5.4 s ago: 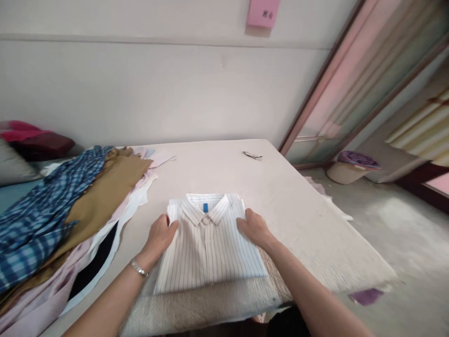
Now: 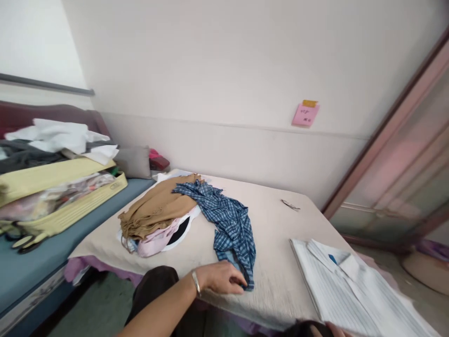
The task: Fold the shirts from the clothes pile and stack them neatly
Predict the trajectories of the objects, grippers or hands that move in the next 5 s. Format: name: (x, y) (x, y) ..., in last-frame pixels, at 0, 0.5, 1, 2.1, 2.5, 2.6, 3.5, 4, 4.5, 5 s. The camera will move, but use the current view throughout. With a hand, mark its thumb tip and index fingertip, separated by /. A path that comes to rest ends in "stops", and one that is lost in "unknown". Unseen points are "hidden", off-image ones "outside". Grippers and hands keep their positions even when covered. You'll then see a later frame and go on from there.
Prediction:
left hand: (241, 290)/(246, 284) (226, 259)/(228, 247) (221, 255)/(224, 253) (225, 234)/(233, 232) (213, 214)/(206, 221) (211, 212)/(203, 220) (210, 210)/(200, 219) (214, 214)/(204, 221) (203, 213)/(197, 221) (190, 215)/(186, 222)

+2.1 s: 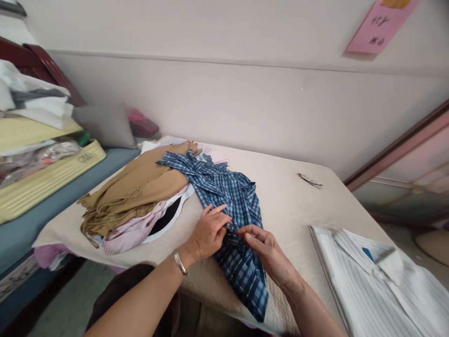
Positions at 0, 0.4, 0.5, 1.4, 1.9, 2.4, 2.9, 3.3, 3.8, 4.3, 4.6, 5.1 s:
blue plaid shirt: (228, 206) (225, 206) (224, 207) (228, 211) (227, 211) (222, 206) (221, 204) (218, 210) (222, 210) (220, 208) (223, 206) (226, 204)
left hand: (223, 228)/(235, 225) (206, 201)/(196, 212) (204, 197)/(191, 209) (202, 195)/(188, 207) (208, 200)/(193, 211) (194, 198)/(186, 208) (177, 199)/(173, 206) (176, 204)/(173, 207) (183, 209)/(186, 206) (185, 207)/(188, 211) (192, 202)/(193, 205) (198, 208)/(198, 209)
right hand: (247, 233)/(239, 235) (231, 261)/(238, 241) (225, 268)/(235, 242) (258, 260)/(254, 261) (254, 272)/(248, 277) (267, 224)/(270, 238) (280, 238)/(281, 244) (268, 227)/(278, 238) (274, 257)/(268, 253) (297, 241)/(288, 239) (306, 232)/(296, 227) (294, 231)/(287, 228)

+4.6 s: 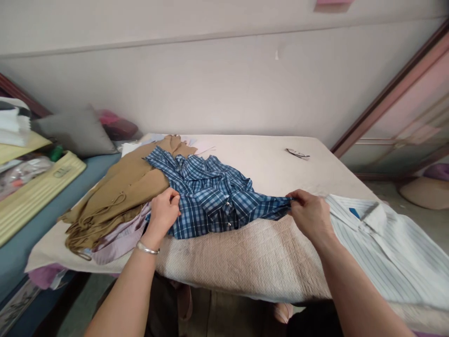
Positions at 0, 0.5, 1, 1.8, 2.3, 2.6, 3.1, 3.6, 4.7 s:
blue plaid shirt: (209, 195) (212, 193) (236, 174) hidden (311, 12) hidden (242, 183) (243, 186) (243, 192)
right hand: (293, 204)/(284, 201) (281, 205)/(275, 204) outside unknown

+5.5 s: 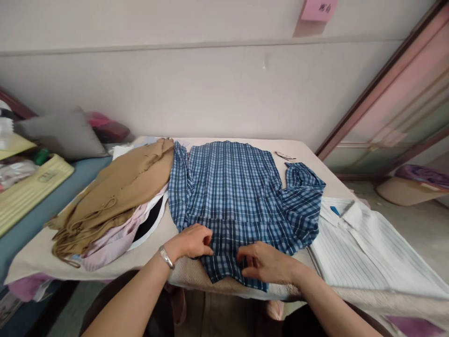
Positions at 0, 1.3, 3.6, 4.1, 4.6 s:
blue plaid shirt: (233, 198) (227, 201) (253, 191) (242, 187) (238, 195)
left hand: (211, 251)/(205, 246) (174, 228)/(181, 226) unknown
right hand: (244, 270)/(242, 267) (243, 163)/(246, 164) (223, 154)/(226, 154) (218, 154)/(224, 151) (217, 166)/(218, 164)

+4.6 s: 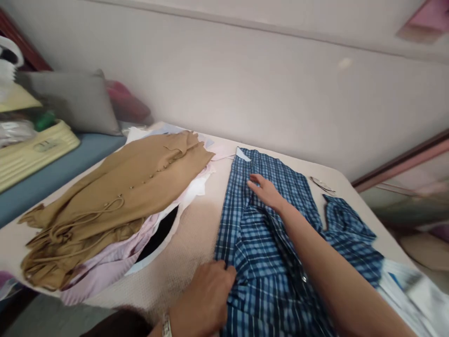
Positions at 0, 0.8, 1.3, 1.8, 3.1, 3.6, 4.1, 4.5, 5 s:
blue plaid shirt: (281, 234) (282, 253) (286, 255) (284, 254) (281, 250) (283, 252) (283, 247) (272, 221) (268, 216)
left hand: (217, 296)/(229, 286) (214, 287)/(220, 278) (208, 285)/(218, 281) (210, 294)/(212, 281) (215, 250)/(223, 239) (213, 254)/(225, 240) (219, 265)/(230, 243) (226, 258)/(230, 242) (226, 259)/(229, 244)
right hand: (250, 182)/(250, 179) (328, 258)/(323, 253) (393, 258)/(389, 255) (420, 262)/(430, 263) (371, 248)/(377, 247) (349, 244)/(350, 242) unknown

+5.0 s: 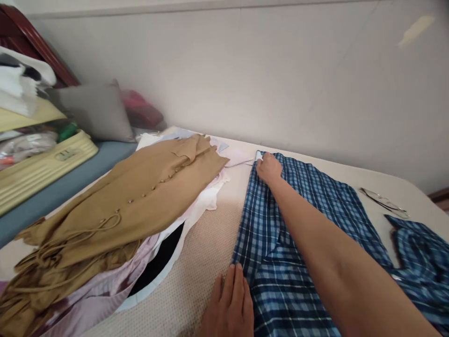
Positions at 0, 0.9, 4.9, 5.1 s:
blue plaid shirt: (302, 245) (319, 275) (305, 273) (303, 267)
left hand: (241, 301)/(246, 280) outside/(238, 310) (242, 315)/outside (238, 309)/(238, 336)
right hand: (258, 162)/(262, 160) (239, 183)/(250, 176) (287, 173)/(287, 176) (282, 175)/(286, 176)

